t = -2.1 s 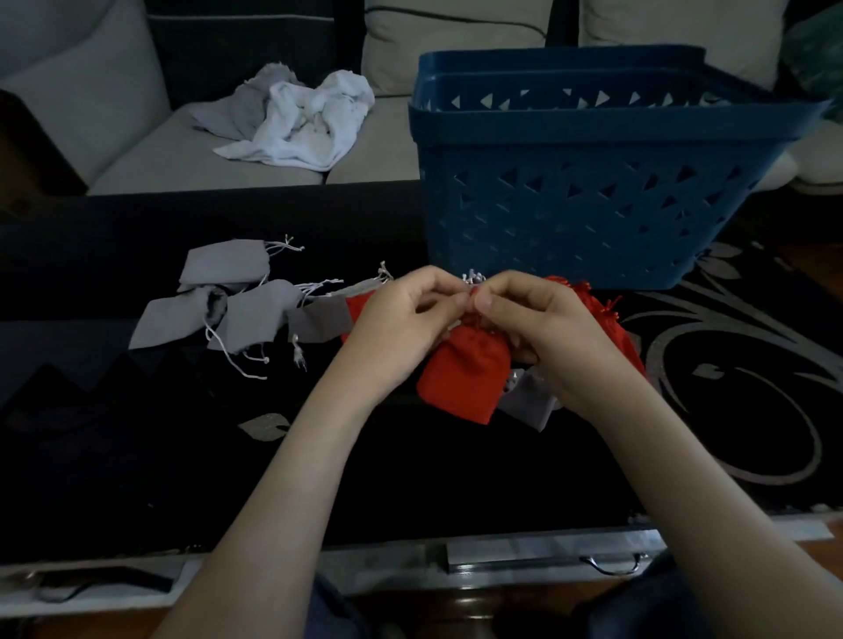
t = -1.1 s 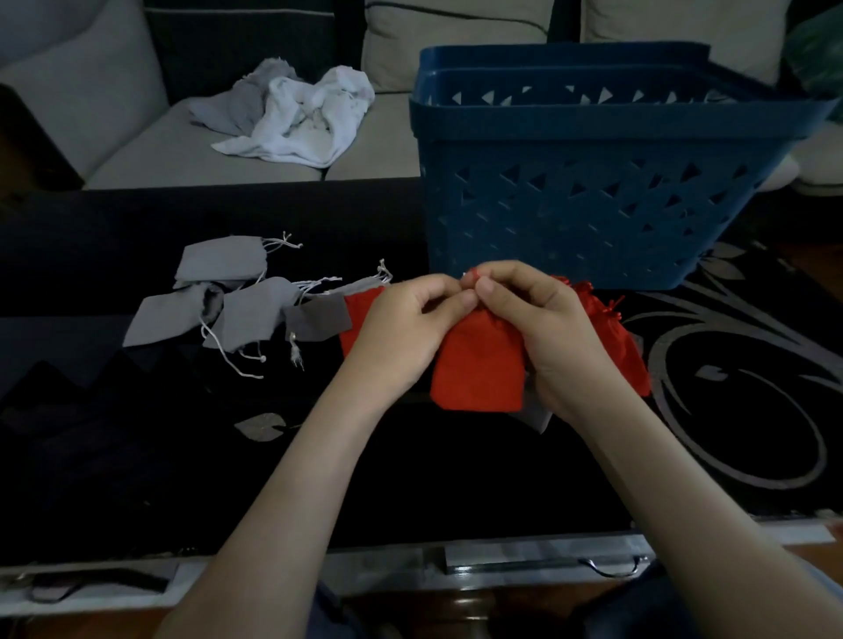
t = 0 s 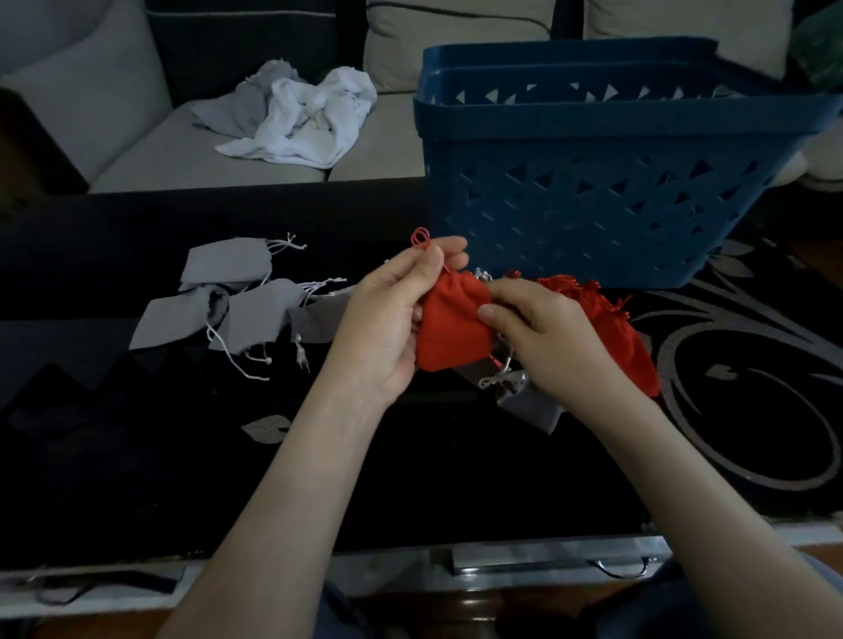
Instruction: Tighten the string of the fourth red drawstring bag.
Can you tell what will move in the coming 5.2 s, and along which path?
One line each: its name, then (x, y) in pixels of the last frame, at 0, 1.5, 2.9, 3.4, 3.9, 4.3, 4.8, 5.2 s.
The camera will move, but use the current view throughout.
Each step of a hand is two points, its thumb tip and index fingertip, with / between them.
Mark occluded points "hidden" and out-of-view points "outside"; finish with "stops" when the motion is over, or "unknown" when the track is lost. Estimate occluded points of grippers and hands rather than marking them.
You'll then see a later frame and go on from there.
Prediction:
red drawstring bag: (454, 321) (471, 360) (565, 375) (554, 376) (561, 371) (582, 357) (629, 367) (669, 361)
left hand: (439, 248)/(466, 246) (482, 286)/(499, 314) (546, 321)/(556, 318) (535, 325)/(533, 326) (532, 302)/(530, 305) (566, 294)/(553, 306) (617, 313)/(592, 326) (634, 340)/(633, 354)
right hand: (476, 309)/(458, 302) (485, 304)/(487, 299) (537, 317)/(544, 337) (530, 324)/(534, 328) (541, 301)/(544, 316) (571, 283)/(603, 333) (620, 305)/(617, 329) (682, 300)/(676, 323)

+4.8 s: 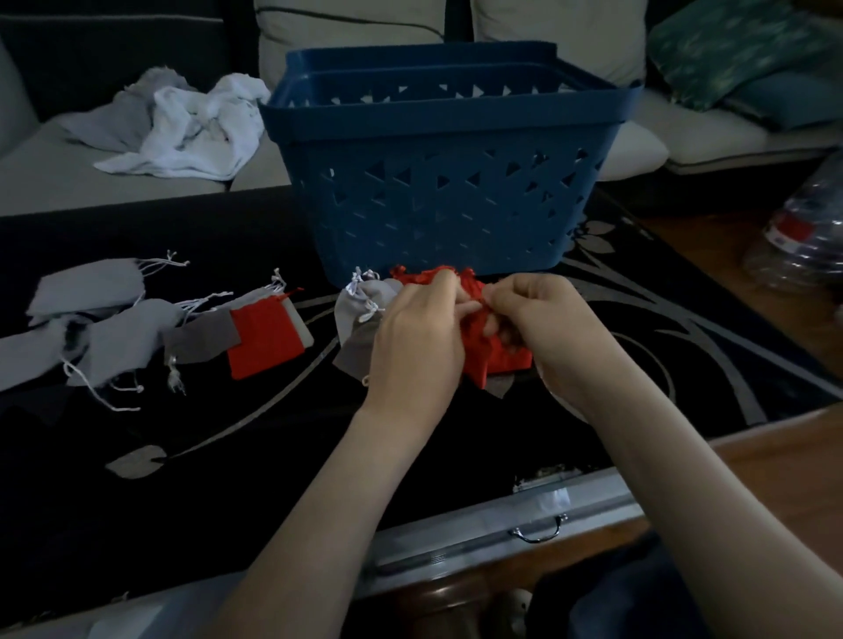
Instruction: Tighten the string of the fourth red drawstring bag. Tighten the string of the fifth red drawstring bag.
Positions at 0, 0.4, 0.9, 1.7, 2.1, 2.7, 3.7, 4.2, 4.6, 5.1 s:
red drawstring bag: (474, 343) (512, 332) (517, 348) (496, 342) stops
red drawstring bag: (263, 337) (263, 337) (263, 337) (263, 337) (262, 317) (373, 333) (432, 300) (446, 360) (438, 371) (435, 371)
left hand: (469, 295)/(457, 309) (498, 318)/(491, 331) (502, 299)/(507, 319) (319, 337)/(301, 299) (281, 327)/(275, 322) (303, 252)/(323, 317) (341, 243)/(344, 272) (439, 250)/(454, 309) (390, 249)/(413, 295) (397, 270)/(412, 305)
right hand: (482, 287)/(479, 310) (533, 276)/(530, 299) (498, 328)/(505, 288) (394, 338)/(371, 287) (297, 354)/(276, 320) (362, 277)/(346, 273) (496, 248)/(490, 259) (420, 271)/(429, 276) (398, 285)/(407, 231) (394, 292)/(389, 281)

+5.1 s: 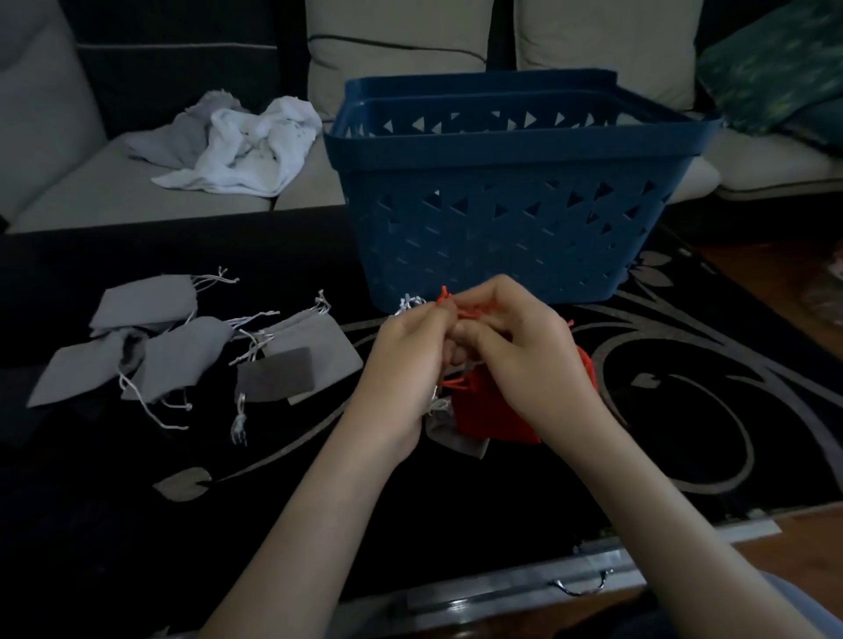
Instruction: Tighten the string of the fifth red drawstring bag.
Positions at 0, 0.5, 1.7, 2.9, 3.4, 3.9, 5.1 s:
red drawstring bag: (487, 408) (511, 395) (480, 390) (456, 371) (465, 413) (468, 418) (480, 403)
left hand: (452, 301)/(470, 342) (458, 304)/(471, 315) (462, 300)/(459, 308) (415, 277)/(431, 304) (454, 271)/(508, 317) (469, 296)/(480, 330) (477, 314)/(485, 326)
right hand: (449, 326)/(446, 315) (478, 325)/(481, 283) (497, 285)/(483, 272) (491, 300)/(475, 302) (464, 311)/(439, 293) (461, 326)/(448, 299) (485, 319)/(490, 291)

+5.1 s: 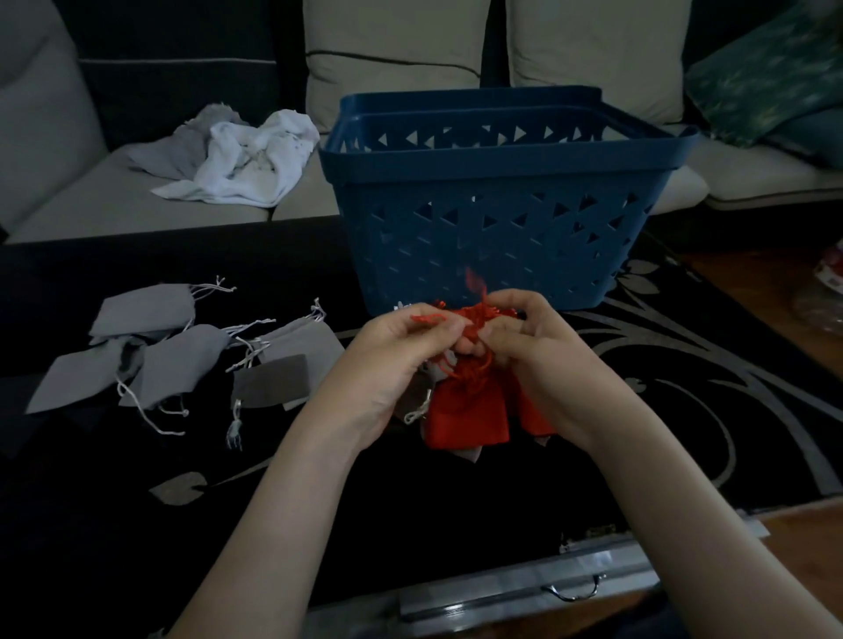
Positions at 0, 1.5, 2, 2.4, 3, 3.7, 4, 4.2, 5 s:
red drawstring bag: (468, 408) (462, 390) (453, 370) (451, 369) (427, 372) (426, 378) (427, 372) (426, 375) (426, 393)
left hand: (464, 322)/(472, 333) (448, 317)/(449, 332) (433, 303)/(438, 312) (426, 300)/(431, 307) (397, 290)/(401, 307) (386, 294)/(396, 310) (379, 292)/(386, 316) (406, 285)/(424, 303) (425, 289)/(426, 291)
right hand: (473, 326)/(478, 300) (535, 269)/(523, 296) (510, 287)/(493, 286) (482, 310)/(456, 319) (531, 318)/(524, 319) (460, 346)/(457, 370) (465, 316)/(452, 315) (443, 310)/(430, 311) (430, 320)/(430, 335)

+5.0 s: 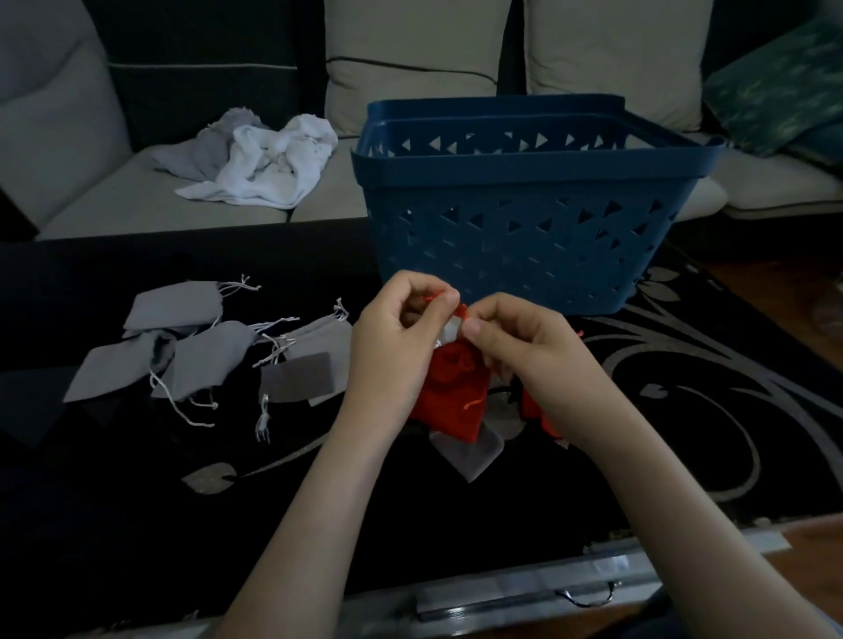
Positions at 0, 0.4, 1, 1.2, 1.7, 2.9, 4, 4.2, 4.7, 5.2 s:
red drawstring bag: (454, 391) (474, 385) (498, 424) (491, 393) (453, 368) (477, 403) (481, 401) (483, 404) (482, 409) (467, 405)
left hand: (454, 290)/(455, 292) (475, 300)/(488, 314) (502, 358)/(493, 361) (489, 324)/(500, 326) (477, 304)/(497, 305) (497, 324)/(514, 320) (482, 320)/(489, 334) (478, 318)/(484, 335) (481, 327)/(495, 345) (484, 320)/(492, 326)
right hand: (459, 321)/(459, 335) (474, 304)/(479, 292) (475, 331)/(481, 338) (486, 310)/(473, 315) (481, 323)/(492, 344) (496, 330)/(496, 294) (490, 320)/(490, 326) (489, 317)/(495, 322) (498, 317)/(494, 323) (480, 336)/(479, 346)

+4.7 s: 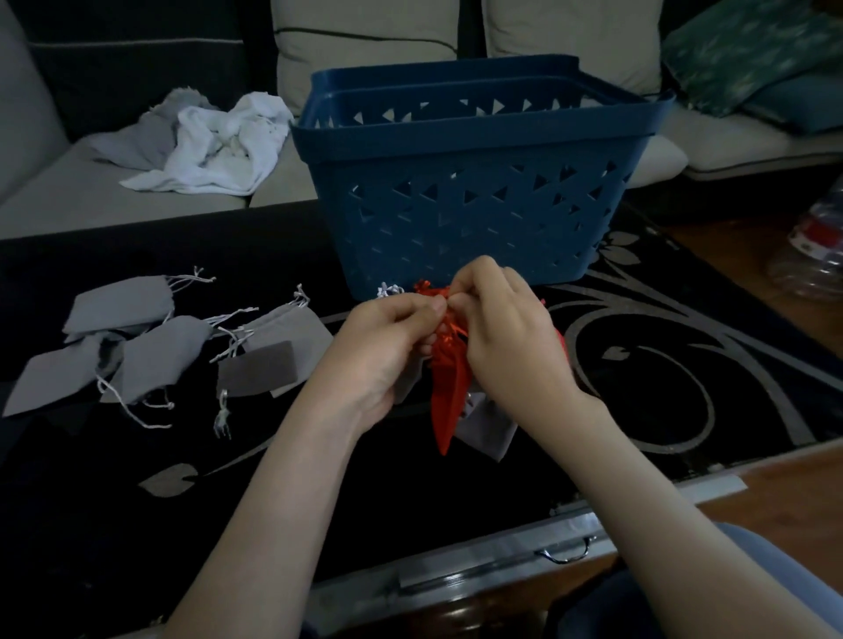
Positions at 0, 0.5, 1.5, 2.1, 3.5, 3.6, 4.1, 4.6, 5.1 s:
red drawstring bag: (448, 385) (433, 382) (465, 378) (450, 387) (454, 365) (459, 365) (466, 354) (559, 344) (554, 368)
left hand: (442, 302)/(457, 320) (445, 295)/(454, 300) (470, 316)/(468, 310) (448, 323)/(452, 324) (449, 296)/(446, 296) (448, 299)/(448, 297) (447, 293)/(445, 299) (579, 341)/(530, 324) (535, 409)/(504, 311)
right hand: (458, 290)/(454, 296) (442, 311)/(442, 321) (464, 311)/(464, 330) (448, 325)/(451, 330) (460, 292)/(450, 298) (459, 293)/(449, 301) (490, 290)/(482, 304) (551, 281)/(542, 294) (567, 350)/(550, 312)

